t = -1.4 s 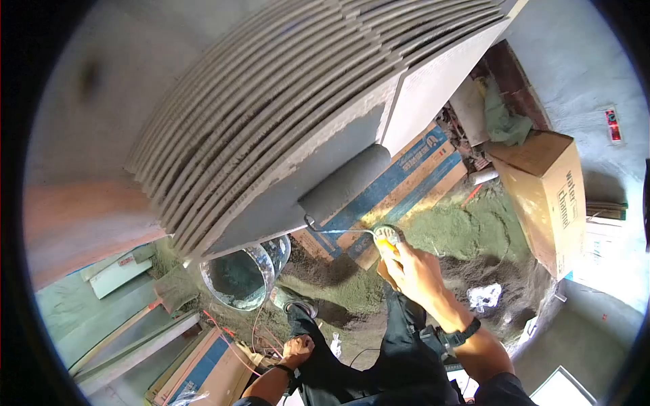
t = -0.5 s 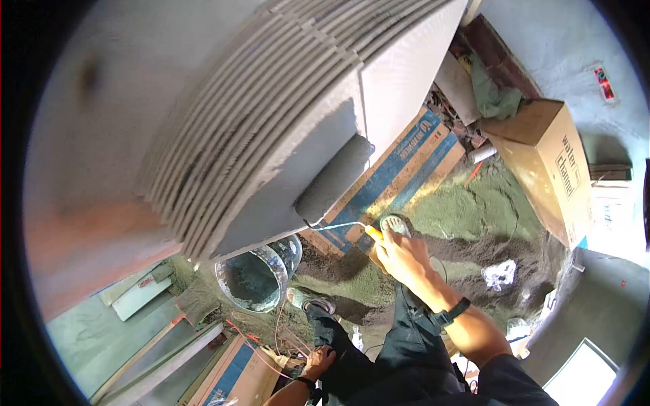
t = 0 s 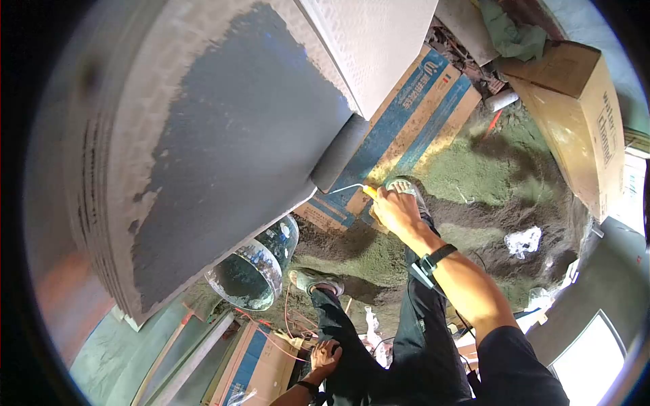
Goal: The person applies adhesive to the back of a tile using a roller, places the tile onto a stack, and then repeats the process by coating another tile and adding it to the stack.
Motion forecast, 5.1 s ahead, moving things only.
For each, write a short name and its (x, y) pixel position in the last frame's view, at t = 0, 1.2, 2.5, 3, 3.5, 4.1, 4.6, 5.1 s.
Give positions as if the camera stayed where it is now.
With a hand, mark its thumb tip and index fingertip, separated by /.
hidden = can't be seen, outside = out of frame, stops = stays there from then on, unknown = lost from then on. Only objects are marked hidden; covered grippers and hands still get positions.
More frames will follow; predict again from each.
paint roller with orange-yellow handle: (339, 153) (328, 157) (321, 185) (323, 185) (282, 264) (223, 301) (248, 267) (247, 271)
left hand: (341, 350)/(337, 344) (334, 346)/(332, 343) (307, 356)/(307, 353) (307, 354)/(308, 350) (301, 350)/(301, 347) (296, 360)/(298, 356) (280, 364)/(283, 360) (275, 362)/(277, 358)
right hand: (377, 203)/(385, 199) (377, 218)/(384, 208) (345, 227)/(353, 220) (345, 223)/(352, 218) (343, 320)/(358, 311) (249, 317)/(258, 311) (257, 275)/(261, 269) (255, 279)/(259, 271)

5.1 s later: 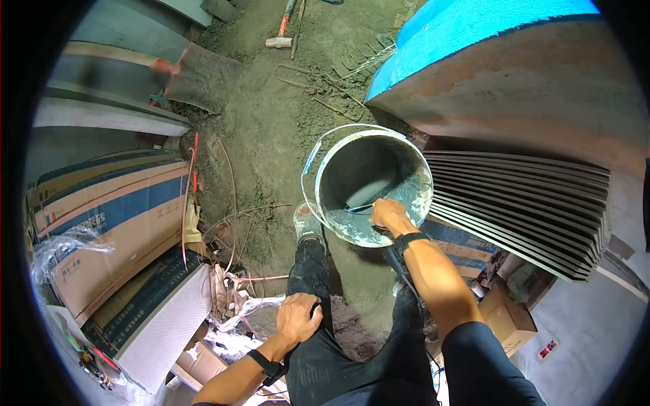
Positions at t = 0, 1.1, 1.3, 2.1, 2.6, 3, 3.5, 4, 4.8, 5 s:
paint roller with orange-yellow handle: (370, 193) (371, 189) (377, 194) (368, 191) (372, 191) (386, 203) (399, 205) (390, 209) (399, 206) (394, 209)
left hand: (319, 310)/(317, 303) (331, 312)/(326, 307) (339, 315)/(335, 309) (325, 308)/(321, 302) (338, 315)/(332, 310) (349, 330)/(343, 325) stops
right hand: (376, 213)/(379, 210) (384, 238)/(392, 232) (388, 231)/(392, 228) (376, 220)/(383, 212) (392, 234)/(398, 232) (406, 269)/(408, 265) (414, 268)/(417, 263) (417, 273)/(420, 268) (416, 266)/(418, 263) (417, 270)/(419, 268)

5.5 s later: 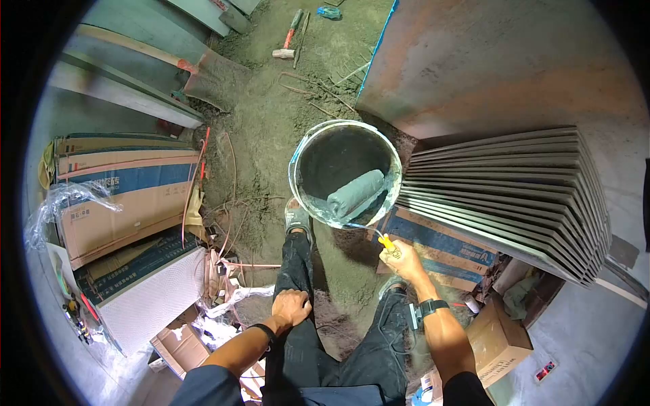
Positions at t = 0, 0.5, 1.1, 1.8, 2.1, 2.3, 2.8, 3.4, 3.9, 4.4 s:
paint roller with orange-yellow handle: (356, 193) (357, 182) (344, 177) (345, 178) (395, 201) (463, 270) (557, 315) (566, 290) (525, 273) (490, 256)
left hand: (309, 303)/(303, 301) (309, 303)/(304, 300) (304, 301)/(299, 297) (297, 286)/(293, 282) (293, 282)/(288, 277) (295, 281)/(290, 272) (338, 318)/(330, 308) (418, 335)/(413, 323) (431, 332)/(427, 324) (442, 313)/(441, 309)
right hand: (382, 256)/(389, 254) (391, 246)/(398, 239) (391, 237)/(395, 227) (393, 243)/(399, 235) (419, 295)/(428, 287) (457, 355)/(472, 348) (520, 361)/(525, 356) (537, 334)/(538, 329) (507, 309)/(506, 306) (476, 280)/(475, 281)

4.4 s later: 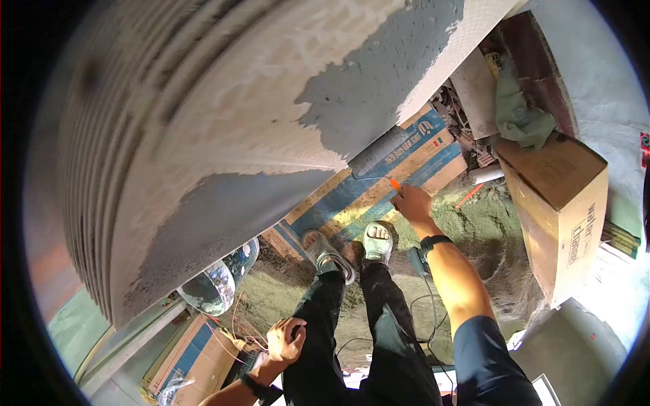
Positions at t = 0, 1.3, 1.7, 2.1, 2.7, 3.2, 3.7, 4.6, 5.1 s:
paint roller with orange-yellow handle: (378, 151) (430, 61) (389, 119) (385, 140) (385, 149) (405, 133) (427, 115) (420, 122) (473, 81)
left hand: (303, 330)/(302, 324) (325, 336)/(325, 333) (328, 339)/(327, 336) (328, 338)/(327, 336) (303, 317)/(304, 312) (306, 318)/(308, 314) (314, 320)/(314, 318) (309, 318)/(309, 315) (325, 323)/(322, 323)
right hand: (395, 198)/(402, 196) (504, 334)/(511, 306) (472, 303)/(474, 281) (428, 237)/(432, 228) (400, 192)/(406, 191) (425, 189)/(430, 185) (454, 193)/(462, 190) (442, 174)/(449, 173) (516, 189)/(518, 190)

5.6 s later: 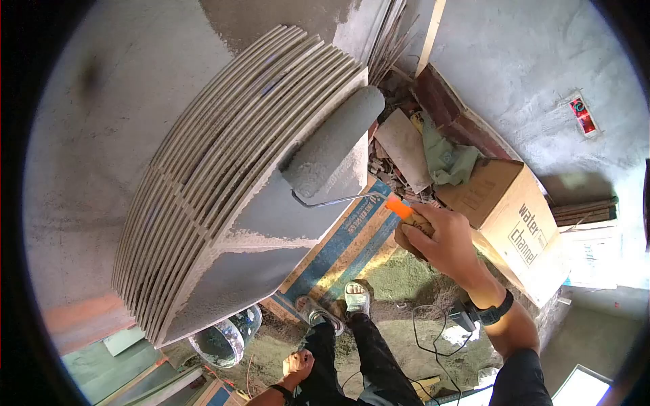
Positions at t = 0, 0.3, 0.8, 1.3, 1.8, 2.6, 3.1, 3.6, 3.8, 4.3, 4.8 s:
paint roller with orange-yellow handle: (333, 142) (337, 154) (343, 182) (302, 187) (358, 123) (317, 160) (359, 127) (322, 173) (356, 156) (343, 166) (370, 171)
left hand: (312, 356)/(309, 356) (311, 357)/(310, 357) (312, 355)/(309, 354) (314, 354)/(309, 348) (291, 356)/(289, 352) (293, 351)/(292, 347) (296, 354)/(294, 349) (295, 347)/(293, 342) (298, 342)/(296, 337) (324, 326)/(321, 322) (341, 308)/(336, 306)
right hand: (410, 229)/(413, 214) (401, 230)/(405, 220) (387, 232)/(394, 229) (349, 280)/(342, 281) (384, 211)/(365, 214) (342, 261)/(333, 261) (371, 214)/(359, 212) (342, 265)/(328, 265) (363, 227)/(351, 229) (367, 240)/(351, 244) (375, 201)/(366, 202)

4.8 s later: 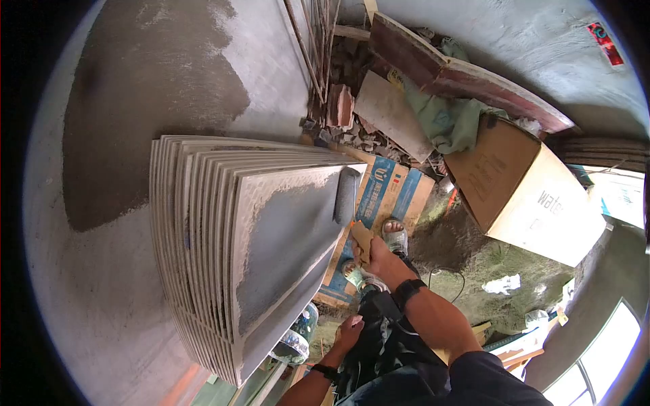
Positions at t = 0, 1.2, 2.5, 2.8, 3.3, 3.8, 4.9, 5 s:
paint roller with orange-yellow handle: (346, 196) (361, 184) (369, 190) (364, 184) (346, 199) (308, 233) (298, 224) (291, 232)
left hand: (362, 321)/(359, 316) (372, 316)/(369, 314) (374, 314)/(373, 311) (371, 316)/(369, 314) (381, 311)/(379, 308) (376, 325)/(374, 321) (354, 344)/(353, 339) (351, 343)/(350, 338)
right hand: (361, 229)/(351, 236) (367, 202)/(361, 205) (389, 199)/(383, 204) (385, 188)/(378, 192) (385, 215)/(379, 231) (386, 303)/(378, 288) (343, 305)/(347, 292) (345, 309)/(346, 299)

